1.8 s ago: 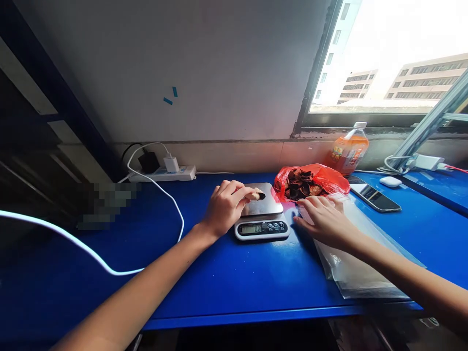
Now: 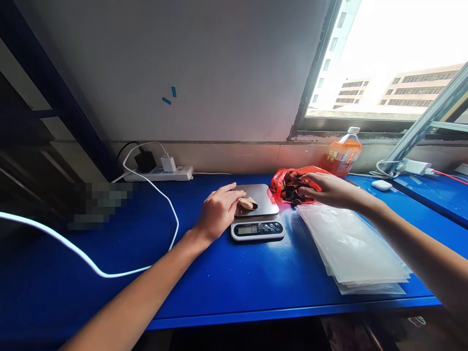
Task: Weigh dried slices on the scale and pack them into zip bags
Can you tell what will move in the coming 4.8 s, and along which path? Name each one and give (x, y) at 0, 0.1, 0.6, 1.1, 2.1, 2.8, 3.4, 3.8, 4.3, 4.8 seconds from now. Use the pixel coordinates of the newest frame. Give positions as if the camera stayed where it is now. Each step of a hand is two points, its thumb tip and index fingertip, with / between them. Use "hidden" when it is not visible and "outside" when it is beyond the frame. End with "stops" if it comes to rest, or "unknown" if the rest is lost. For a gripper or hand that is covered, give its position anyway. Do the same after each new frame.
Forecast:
round tan dried slice: hidden hidden hidden (277, 169) (247, 196) (246, 189) stops
left hand: (235, 199)/(246, 197) (236, 200)/(245, 199) (241, 207)/(247, 205) (243, 206)/(247, 197) (235, 199)/(239, 195) (236, 187)/(240, 188) (235, 190)/(242, 189) (235, 190)/(238, 188) (242, 196)/(246, 192) (239, 193)/(243, 191)
right hand: (299, 186)/(297, 185) (296, 182)/(294, 183) (292, 176)/(291, 178) (282, 175)/(278, 169) (257, 210)/(254, 203) (283, 208)/(280, 207) (283, 209)/(280, 208) (283, 209)/(280, 209) (286, 204)/(282, 202) (298, 183)/(296, 184)

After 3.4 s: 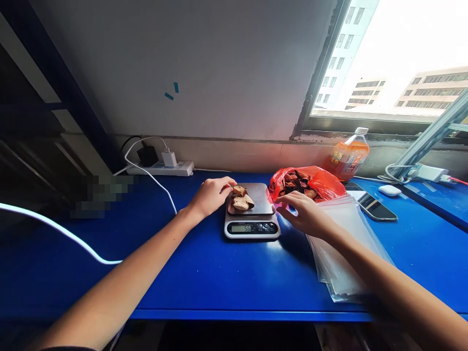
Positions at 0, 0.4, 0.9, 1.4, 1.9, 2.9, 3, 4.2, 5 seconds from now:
small dark dried slice: hidden hidden hidden hidden hidden (275, 184) (275, 185) (268, 190) (267, 192)
left hand: (230, 187)/(237, 187) (230, 188)/(234, 186) (235, 194)/(240, 190) (232, 191)/(237, 188) (228, 193)/(233, 189) (237, 202)/(241, 203) (236, 202)/(241, 203) (238, 205)/(244, 208) (239, 206)/(247, 209)
right hand: (278, 209)/(275, 208) (278, 209)/(275, 209) (281, 204)/(278, 202) (295, 183)/(293, 184) (299, 177)/(300, 182) (282, 184)/(276, 179) (282, 183)/(277, 178) (276, 188)/(270, 190) (275, 191)/(267, 191)

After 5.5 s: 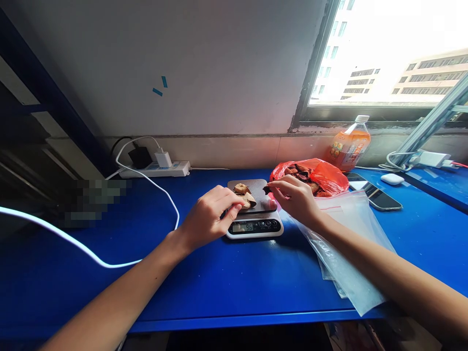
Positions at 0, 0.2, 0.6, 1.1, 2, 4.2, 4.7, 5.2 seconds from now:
small dark dried slice: (267, 189) (267, 189) (265, 190) (264, 190) (262, 188) (258, 196) stops
dark brown dried slice: hidden hidden hidden hidden hidden (310, 167) (283, 160) (290, 166)
right hand: (275, 188)/(267, 191) (274, 189)/(267, 191) (272, 190)/(267, 192) (271, 190)/(266, 192) (274, 190)/(262, 190) (318, 164)/(312, 164) (295, 166)/(290, 166) (299, 168)/(293, 166)

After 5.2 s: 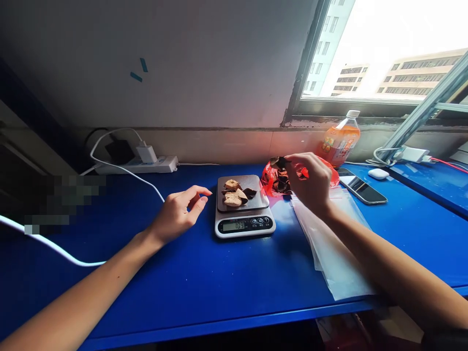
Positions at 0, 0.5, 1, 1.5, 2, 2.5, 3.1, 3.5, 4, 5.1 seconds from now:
dark brown dried slice: (282, 162) (296, 172) hidden hidden hidden hidden hidden hidden hidden hidden
clear zip bag: (336, 244) (336, 244) (336, 244) (341, 250) (168, 285) (163, 304) (174, 300) (201, 314) (178, 267) (169, 234)
left hand: (207, 198)/(210, 196) (210, 200)/(213, 196) (208, 199)/(213, 195) (203, 199)/(211, 195) (208, 224)/(210, 223) (217, 240)/(213, 249) (193, 233)/(210, 233) (201, 245)/(204, 235) (193, 209)/(197, 187) (209, 232)/(208, 178)
right hand: (291, 163)/(285, 162) (294, 171)/(293, 171) (325, 214)/(313, 214) (316, 195)/(316, 200) (222, 222)/(220, 226) (221, 244)/(225, 254) (221, 252)/(226, 255) (215, 251)/(221, 255) (220, 229)/(221, 235) (244, 196)/(242, 190)

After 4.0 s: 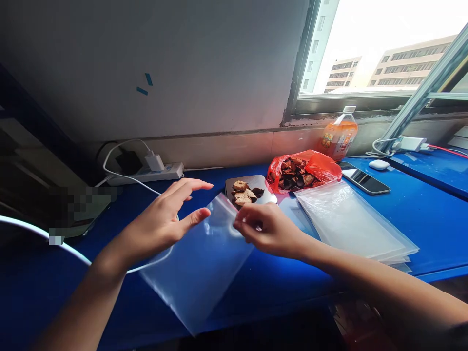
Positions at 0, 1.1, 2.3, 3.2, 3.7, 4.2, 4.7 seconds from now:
large pale dried slice: (244, 197) (244, 197) hidden (231, 202) hidden hidden hidden
clear zip bag: (205, 261) (194, 232) (194, 228) (195, 226) (202, 226) stops
left hand: (211, 209)/(211, 188) (226, 230)/(220, 180) (232, 237)/(231, 186) (230, 224)/(217, 176) (229, 224)/(212, 175) (230, 225)/(216, 178) (232, 223)/(217, 177)
right hand: (237, 226)/(237, 231) (253, 194)/(251, 189) (222, 207)/(225, 218) (239, 208)/(231, 192) (243, 190)/(240, 184) (246, 192)/(236, 189) (241, 190)/(233, 189)

